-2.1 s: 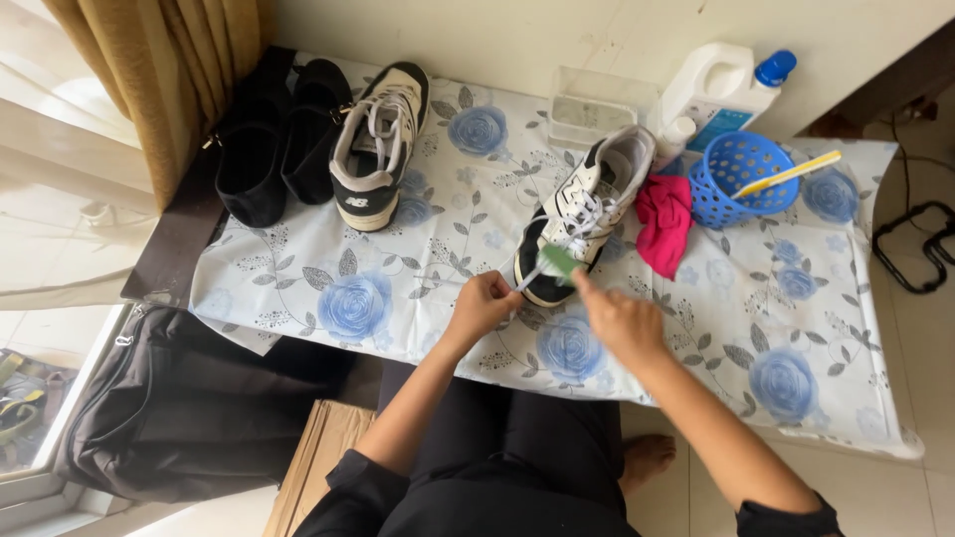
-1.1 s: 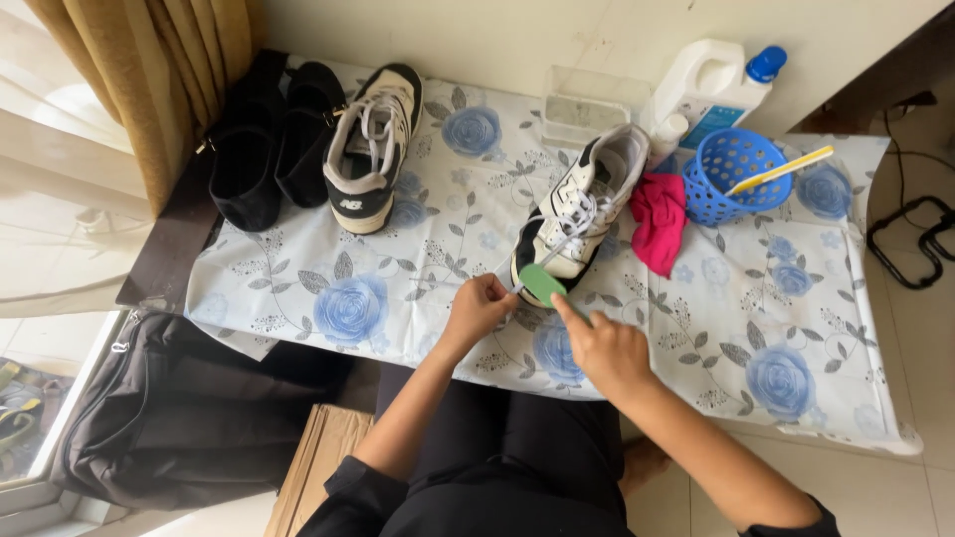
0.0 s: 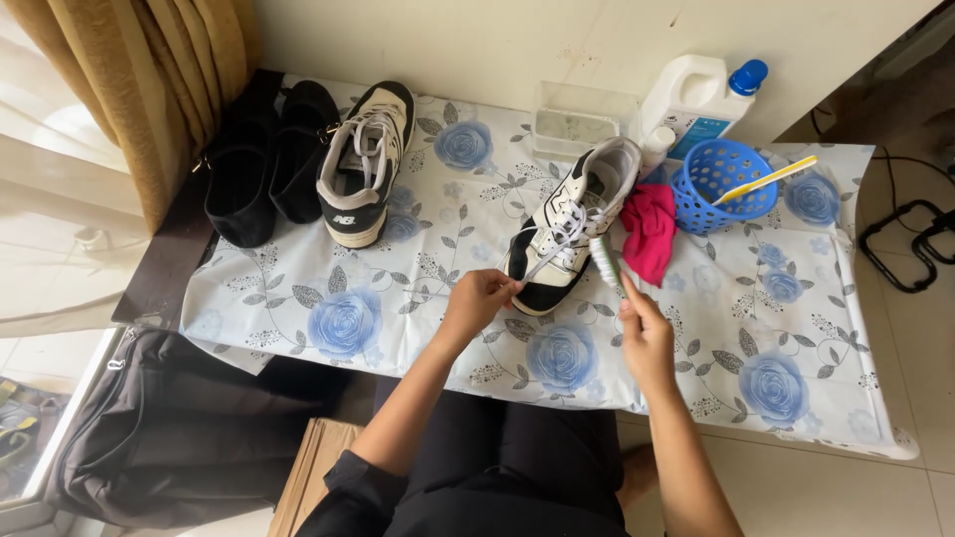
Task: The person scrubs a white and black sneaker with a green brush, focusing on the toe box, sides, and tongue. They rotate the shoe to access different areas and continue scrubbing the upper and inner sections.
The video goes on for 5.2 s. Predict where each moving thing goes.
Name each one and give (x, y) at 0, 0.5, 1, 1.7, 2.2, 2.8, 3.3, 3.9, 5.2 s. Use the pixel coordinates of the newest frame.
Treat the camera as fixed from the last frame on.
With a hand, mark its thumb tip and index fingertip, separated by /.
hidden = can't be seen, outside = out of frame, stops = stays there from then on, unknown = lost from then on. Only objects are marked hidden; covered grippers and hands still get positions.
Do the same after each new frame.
green scrub brush: (609, 268) (566, 258) (543, 273) (588, 223) (552, 263) (589, 268) (595, 123) (574, 136) (533, 271)
left hand: (518, 288)/(516, 292) (508, 302)/(515, 306) (498, 299)/(502, 303) (484, 298)/(488, 300) (478, 293)/(483, 296) (495, 292)/(502, 298) (476, 277)/(486, 286) (499, 304)/(497, 300) (486, 301)/(497, 303)
right hand: (626, 303)/(624, 272) (582, 284)/(572, 268) (563, 291)/(551, 274) (602, 249)/(595, 232) (561, 277)/(566, 270) (609, 276)/(612, 305) (616, 130)/(610, 120) (592, 128)/(593, 138) (551, 299)/(538, 281)

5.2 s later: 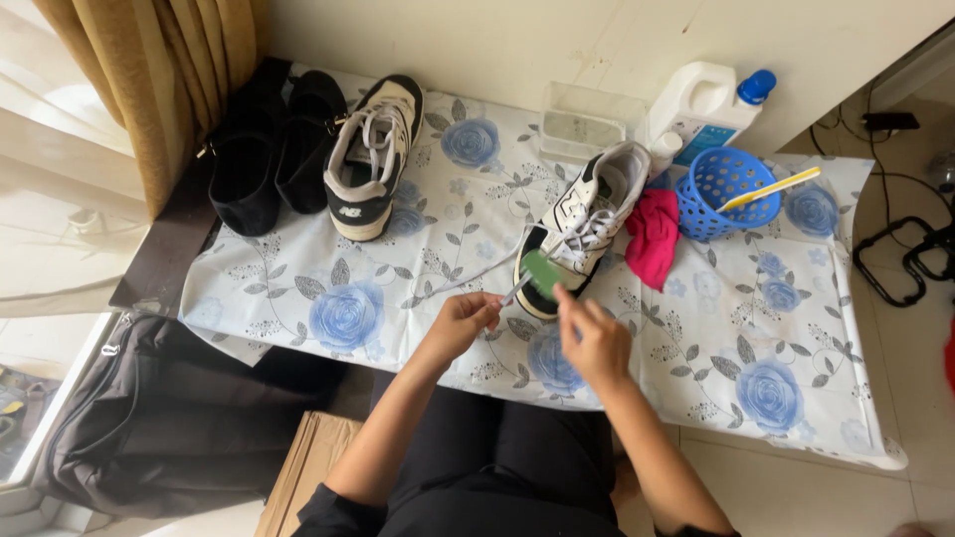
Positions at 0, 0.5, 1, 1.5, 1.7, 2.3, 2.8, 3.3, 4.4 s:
green scrub brush: (546, 276) (545, 281) (527, 305) (522, 314) (550, 283) (517, 320) (516, 321) (604, 225) (635, 252)
white and black sneaker: (582, 228) (585, 223) (586, 226) (583, 231) (581, 227) (582, 229) (581, 228) (581, 231) (599, 217)
left hand: (497, 305)/(508, 307) (496, 309)/(509, 305) (497, 309)/(510, 306) (496, 311)/(509, 307) (494, 311)/(507, 305) (495, 314)/(512, 306) (496, 316)/(512, 305) (492, 317)/(509, 307) (576, 232)/(580, 225)
right hand: (563, 305)/(551, 286) (563, 312)/(551, 291) (551, 336)/(537, 316) (546, 347)/(530, 325) (572, 316)/(557, 295) (542, 353)/(526, 331) (539, 355)/(523, 333) (613, 259)/(607, 236) (642, 284)/(644, 265)

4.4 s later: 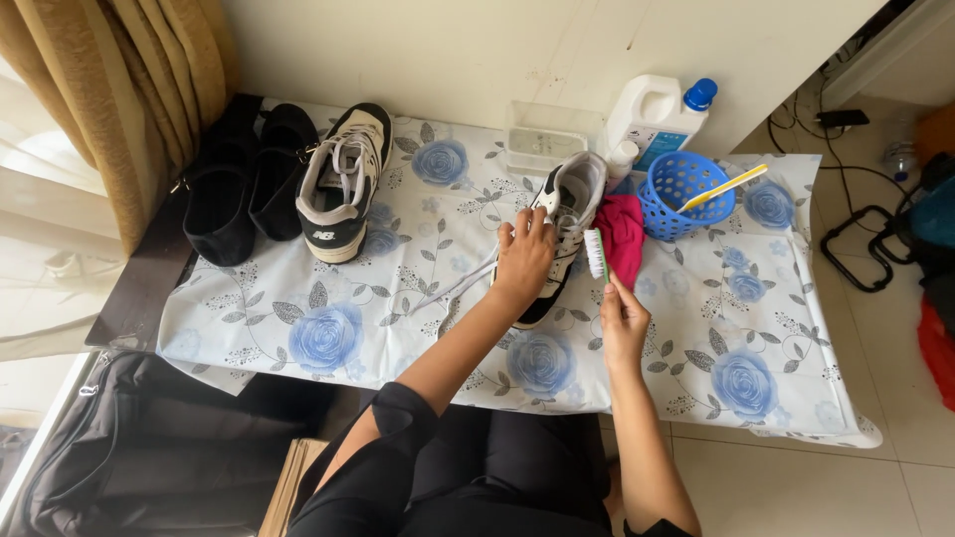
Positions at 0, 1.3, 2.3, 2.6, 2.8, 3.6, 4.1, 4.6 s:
green scrub brush: (598, 258) (528, 282) (560, 309) (567, 309) (564, 310) (559, 289) (559, 280) (535, 258)
white and black sneaker: (563, 227) (549, 244) (557, 238) (553, 243) (548, 246) (549, 238) (545, 250) (542, 248)
left hand: (542, 242)/(546, 235) (492, 299)/(486, 310) (525, 253)/(520, 242) (515, 226)/(511, 241) (515, 174)/(504, 195) (532, 324)/(495, 269) (507, 324)/(467, 260) (508, 320)/(462, 274)
right hand: (607, 287)/(608, 269) (541, 314)/(534, 290) (572, 341)/(569, 319) (577, 340)/(574, 317) (575, 341)/(572, 319) (567, 328)/(566, 305) (572, 312)/(566, 286) (551, 291)/(541, 267)

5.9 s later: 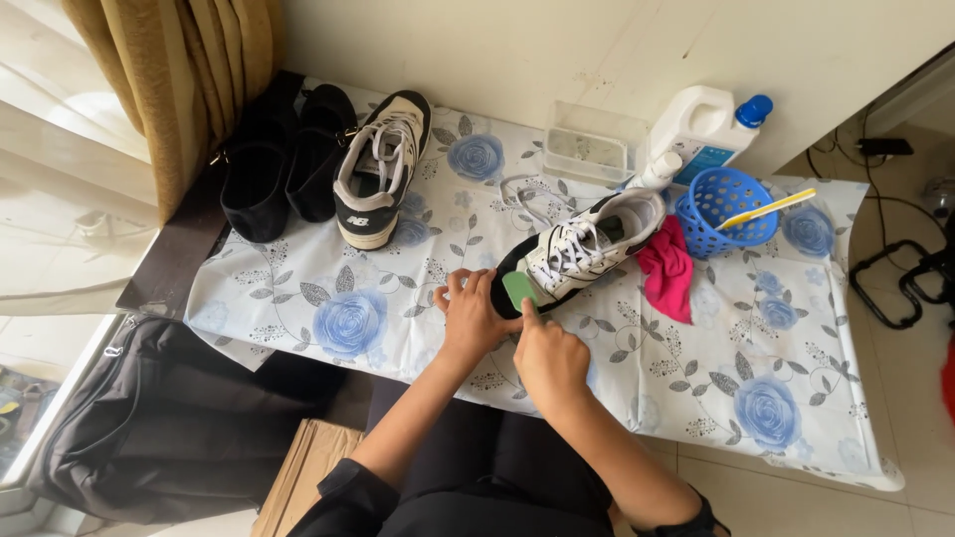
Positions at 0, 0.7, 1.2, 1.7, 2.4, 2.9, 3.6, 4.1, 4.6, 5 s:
green scrub brush: (522, 294) (609, 163) (625, 146) (611, 168) (544, 268) (540, 283) (571, 275) (549, 282) (540, 301) (560, 277)
left hand: (537, 326)/(492, 271) (548, 318)/(524, 280) (539, 306)/(509, 264) (538, 313)/(522, 262) (537, 319)/(499, 261) (519, 304)/(491, 253) (518, 318)/(499, 267) stops
right hand: (531, 328)/(526, 303) (622, 175)/(617, 168) (634, 161)/(640, 165) (623, 175)/(624, 176) (549, 305)/(548, 276) (543, 329)/(543, 300) (567, 321)/(571, 294) (539, 329)/(551, 299) (528, 347)/(538, 315) (550, 321)/(553, 293)

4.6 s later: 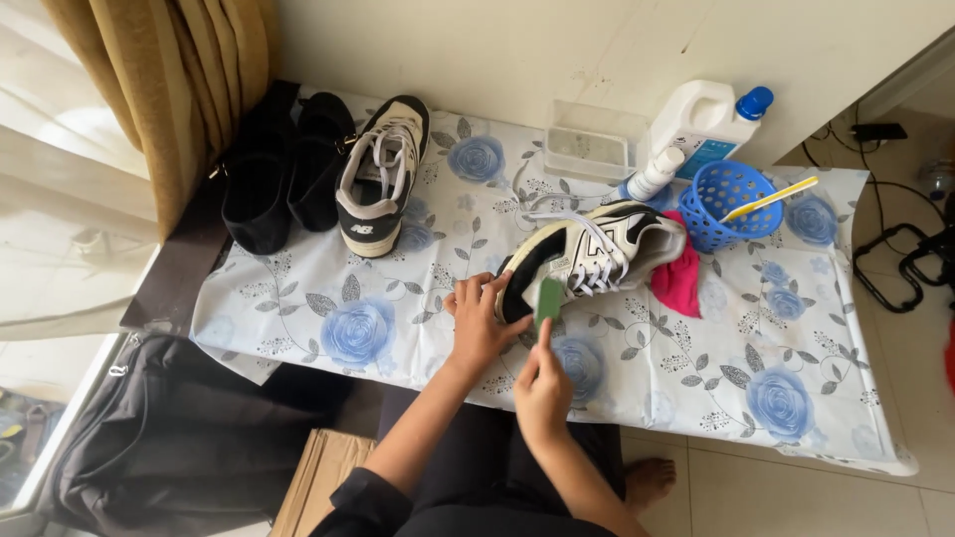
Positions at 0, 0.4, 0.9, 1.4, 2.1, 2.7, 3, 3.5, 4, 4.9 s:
green scrub brush: (549, 303) (569, 278) (562, 305) (539, 303) (601, 267) (600, 278) (605, 266) (648, 261) (603, 264) (643, 265)
white and black sneaker: (591, 257) (594, 257) (586, 253) (583, 256) (596, 266) (600, 264) (597, 266) (598, 271) (588, 261) (564, 244)
left hand: (532, 321)/(508, 271) (534, 319)/(506, 270) (531, 315)/(498, 267) (527, 312)/(497, 269) (524, 322)/(520, 284) (526, 322)/(527, 288) (523, 319)/(528, 289) (530, 326)/(531, 294) (531, 314)/(510, 274) (526, 299)/(495, 258)
right hand: (538, 350)/(548, 318) (560, 323)/(562, 295) (560, 350)/(562, 319) (549, 344)/(544, 313) (592, 314)/(602, 280) (588, 327)/(600, 292) (610, 311)/(603, 283) (642, 310)/(643, 283) (604, 312)/(608, 290) (638, 302)/(647, 276)

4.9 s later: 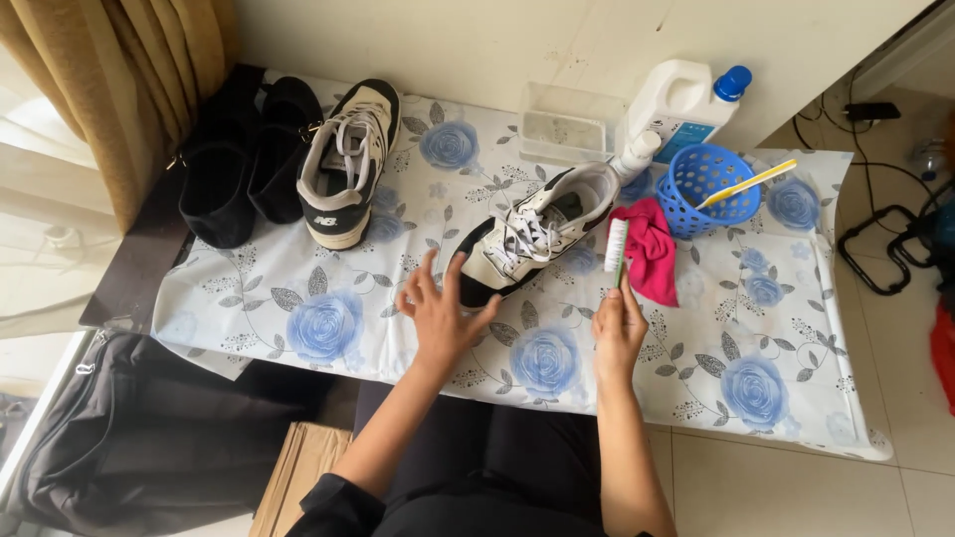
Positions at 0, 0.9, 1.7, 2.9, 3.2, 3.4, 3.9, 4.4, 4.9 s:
green scrub brush: (618, 254) (527, 243) (580, 194) (611, 135) (567, 216) (577, 244) (554, 241) (539, 256) (548, 264)
white and black sneaker: (534, 234) (538, 218) (532, 203) (534, 247) (526, 245) (530, 244) (527, 244) (529, 245) (533, 237)
left hand: (498, 293)/(463, 251) (481, 272)/(469, 234) (471, 248)/(471, 205) (480, 288)/(467, 232) (478, 293)/(467, 239) (479, 292)/(465, 241) (480, 293)/(466, 242) (482, 295)/(468, 245) (488, 281)/(466, 238)
right hand: (614, 291)/(623, 264) (541, 280)/(533, 256) (582, 239)/(579, 213) (618, 153)/(625, 145) (582, 260)/(581, 233) (584, 288)/(580, 262) (563, 283)/(555, 262) (555, 300)/(545, 274) (554, 308)/(551, 283)

